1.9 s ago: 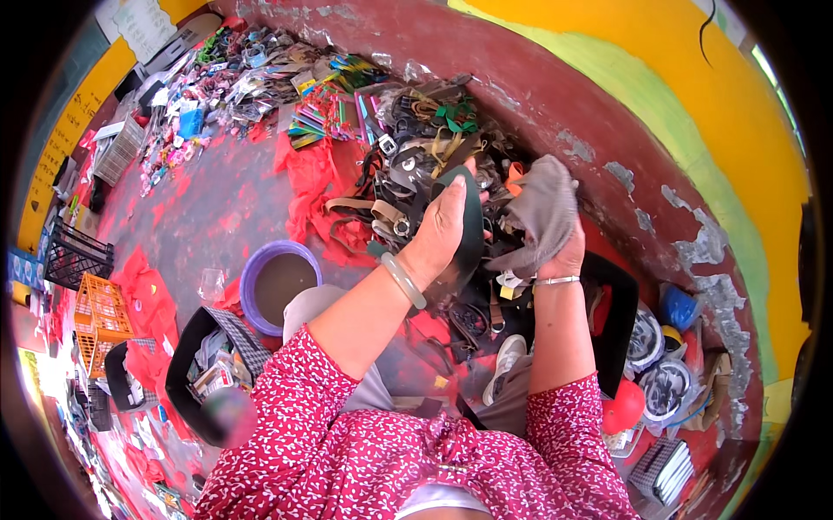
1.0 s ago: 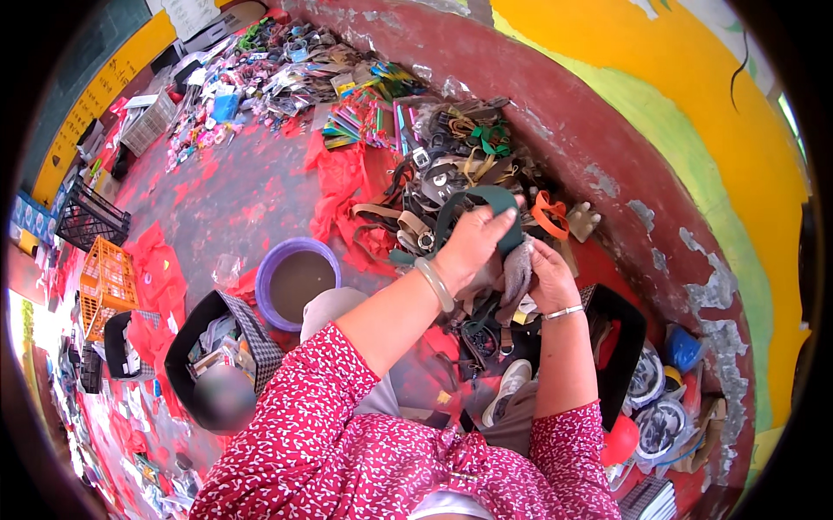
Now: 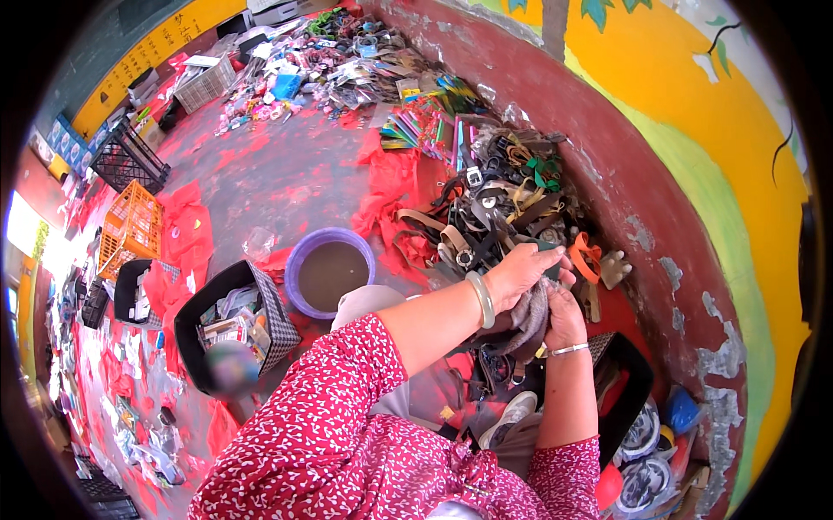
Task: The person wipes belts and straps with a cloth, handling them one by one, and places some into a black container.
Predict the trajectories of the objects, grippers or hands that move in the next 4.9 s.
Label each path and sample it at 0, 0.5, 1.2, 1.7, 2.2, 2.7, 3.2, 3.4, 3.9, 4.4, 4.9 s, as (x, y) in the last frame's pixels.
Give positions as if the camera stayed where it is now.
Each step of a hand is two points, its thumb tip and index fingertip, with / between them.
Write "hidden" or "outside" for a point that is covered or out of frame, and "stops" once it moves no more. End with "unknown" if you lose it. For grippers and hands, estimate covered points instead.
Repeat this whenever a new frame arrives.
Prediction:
dark green belt: (548, 257) (540, 248) (500, 274) (575, 238) (511, 246) (535, 249) (547, 248) (536, 243) (524, 223) (516, 234) (521, 241)
grey wiping cloth: (525, 322) (520, 326) (521, 382) (563, 343) (536, 311) (523, 318) (532, 320) (524, 312) (531, 304) (542, 310) (556, 306)
left hand: (561, 248)/(567, 264) (554, 230)/(560, 247) (464, 166)/(479, 172) (491, 177)/(513, 217) (561, 244)/(569, 264) (541, 214)/(552, 229) (546, 199)/(558, 218) (524, 186)/(543, 203) (546, 215)/(561, 229) (557, 239)/(569, 249) (565, 242)/(577, 253)
right hand: (547, 281)/(538, 276) (544, 286)/(534, 284) (523, 361)/(518, 365) (594, 312)/(583, 308) (556, 275)/(544, 270) (534, 283)/(527, 281) (551, 292)/(542, 284) (545, 294)/(536, 282) (550, 287)/(547, 267) (573, 273)/(559, 267) (582, 277)/(574, 265)

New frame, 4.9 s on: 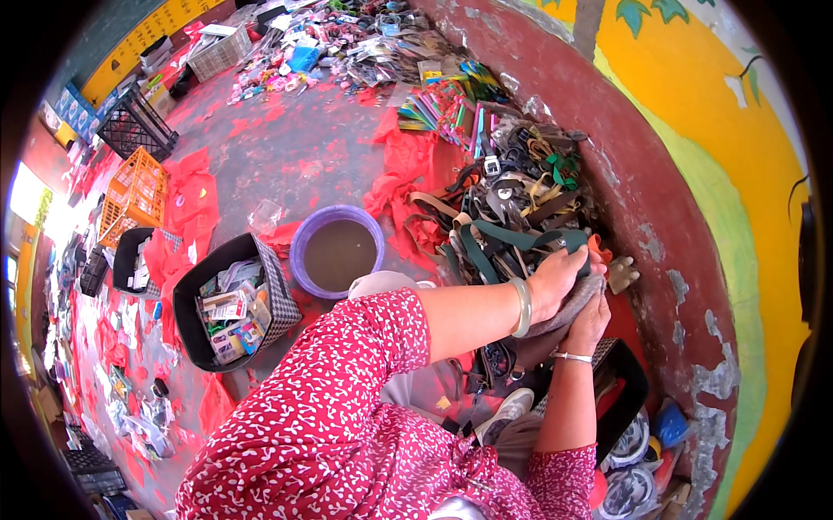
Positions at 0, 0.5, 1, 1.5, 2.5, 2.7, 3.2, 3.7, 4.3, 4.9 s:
dark green belt: (540, 239) (546, 207) (575, 253) (567, 256) (481, 304) (491, 302) (505, 308) (567, 251) (530, 255) (461, 254)
grey wiping cloth: (568, 308) (610, 290) (566, 309) (575, 317) (523, 310) (534, 308) (553, 306) (549, 305) (516, 320) (507, 363)
left hand: (585, 246)/(596, 259) (538, 183)/(558, 189) (568, 216)/(585, 232) (576, 228)/(581, 228) (505, 280)/(507, 273) (520, 283)/(528, 273) (570, 252)/(571, 272) (580, 249)/(581, 261) (551, 202)/(554, 217) (395, 104)/(418, 108)
right hand: (597, 283)/(590, 269) (646, 289)/(626, 267) (598, 276)/(592, 275) (615, 285)/(598, 284) (524, 304)/(519, 286) (529, 302)/(525, 293) (567, 283)/(553, 278) (555, 278)/(547, 271) (506, 310)/(497, 317) (500, 374)/(507, 369)

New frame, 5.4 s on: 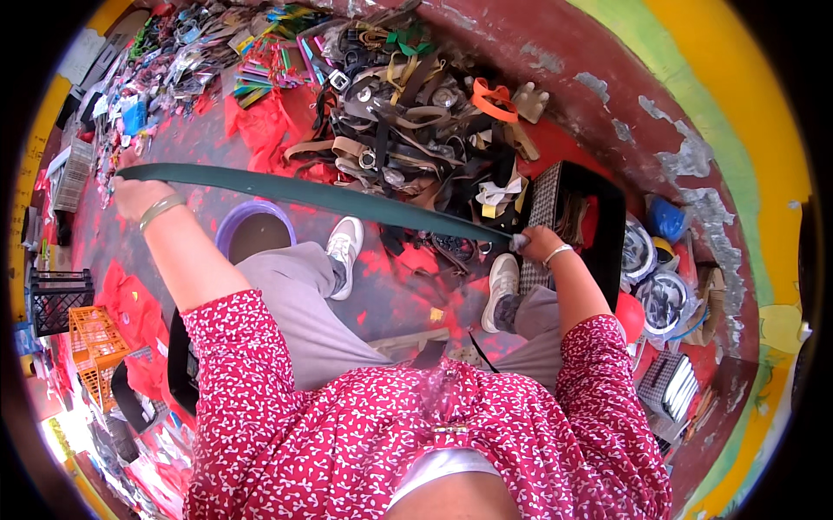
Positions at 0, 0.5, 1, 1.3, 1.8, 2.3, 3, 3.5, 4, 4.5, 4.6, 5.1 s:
dark green belt: (325, 198) (252, 214) (427, 75) (436, 120) (490, 136) (496, 122) (362, 103) (466, 114) (486, 133) (428, 100) (406, 89) (390, 102)
grey wiping cloth: (519, 244) (524, 197) (463, 127) stops
left hand: (118, 181)/(124, 158) (119, 145)/(131, 125) (434, 89)/(446, 73) (432, 62)/(450, 53) (459, 106)/(461, 144) (492, 148)/(505, 140) (304, 55)/(307, 48) (457, 136)/(470, 102) (479, 151)/(493, 135) (416, 65)/(436, 68) (385, 49)/(406, 50) (345, 67)/(354, 67)
right hand: (518, 251)/(522, 242) (519, 190)/(521, 184) (479, 106)/(468, 93) (441, 181)/(429, 155) (501, 130)/(503, 111) (525, 101)/(523, 88) (449, 192)/(446, 166) (523, 103)/(527, 106) (510, 105)/(512, 114) (462, 167)/(445, 132) (447, 200)/(418, 172) (456, 189)/(440, 163)

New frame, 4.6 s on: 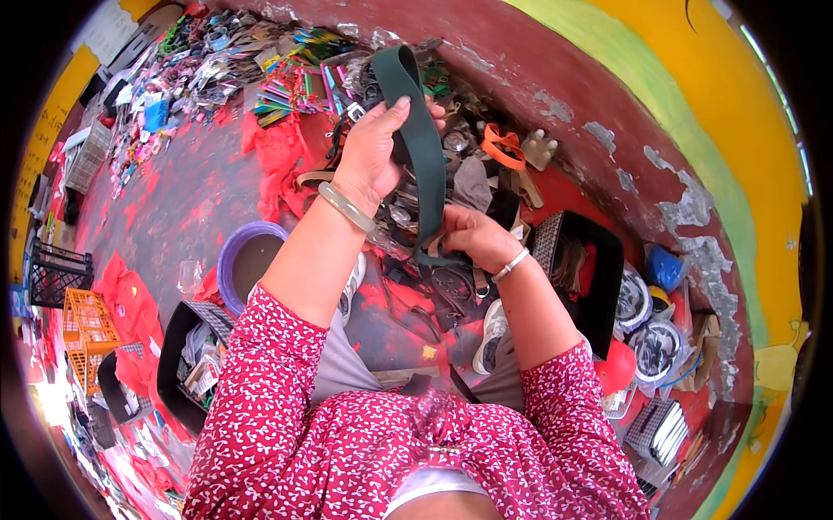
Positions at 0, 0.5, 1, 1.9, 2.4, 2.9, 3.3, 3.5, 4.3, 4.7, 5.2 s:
dark green belt: (420, 136) (405, 147) (443, 176) (478, 185) (483, 191) (441, 186) (412, 174) (421, 173) (455, 169) (454, 165) (457, 174)
left hand: (405, 97)/(425, 99) (366, 107)/(374, 107) (420, 140)/(426, 140) (472, 188)/(484, 178) (470, 197)/(478, 185) (444, 148)/(454, 155) (411, 130)/(425, 137) (420, 132)/(431, 137) (444, 160)/(458, 156) (460, 164)/(462, 158) (464, 164)/(471, 154)
right hand: (449, 246)/(424, 217) (458, 238)/(446, 212) (475, 228)/(467, 209) (506, 167)/(508, 163) (512, 166)/(513, 166) (491, 183)/(489, 156) (435, 238)/(424, 229) (442, 220)/(443, 208) (470, 187)/(468, 193) (463, 190)/(471, 191) (469, 188)/(465, 168)

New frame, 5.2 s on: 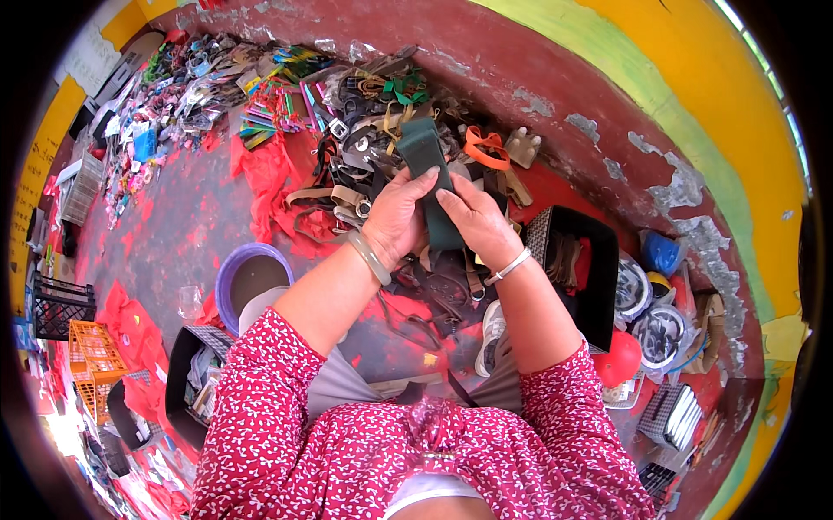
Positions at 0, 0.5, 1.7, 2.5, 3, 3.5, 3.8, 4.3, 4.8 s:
dark green belt: (431, 182) (443, 178) (553, 236) (544, 238) (545, 232) (546, 232) (546, 228) (553, 231) (553, 231)
left hand: (435, 171)/(442, 160) (426, 154)/(428, 133) (433, 193)/(442, 199) (423, 209)/(428, 214) (425, 213)/(431, 218) (429, 215)/(434, 220) (429, 217)/(435, 222) (425, 222)/(430, 227) (428, 224)/(433, 228)
right hand: (444, 195)/(439, 174) (444, 203)/(443, 183) (539, 249)/(537, 247) (534, 255)/(535, 256) (530, 251)/(535, 255) (532, 250)/(541, 239) (536, 242)/(545, 239) (533, 260)/(552, 268) (530, 261)/(538, 253)

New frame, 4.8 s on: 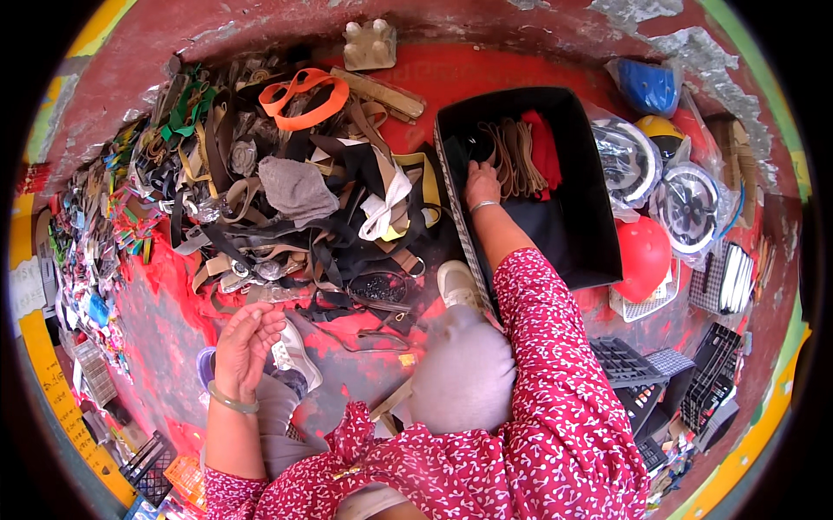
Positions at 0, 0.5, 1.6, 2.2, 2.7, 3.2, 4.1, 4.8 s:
grey wiping cloth: (297, 191) (297, 191) (325, 194) (480, 443) (252, 482) (296, 466) (258, 471) (274, 424)
tan-brown belt: hidden hidden hidden (218, 272) (243, 196) (269, 288) (264, 434) (233, 390)
left hand: (255, 312)/(266, 307) (261, 316)/(272, 309) (141, 370)/(147, 357) (193, 291)/(201, 287) (279, 210)/(260, 193) (310, 322)/(317, 308) (277, 449)/(289, 426) (222, 404)/(226, 377)
right hand: (467, 181)/(473, 163) (480, 179)/(491, 153) (361, 180)/(370, 164) (603, 325)/(528, 180) (322, 403)/(297, 327) (289, 326)/(266, 332) (193, 406)/(178, 341) (210, 302)/(225, 299)

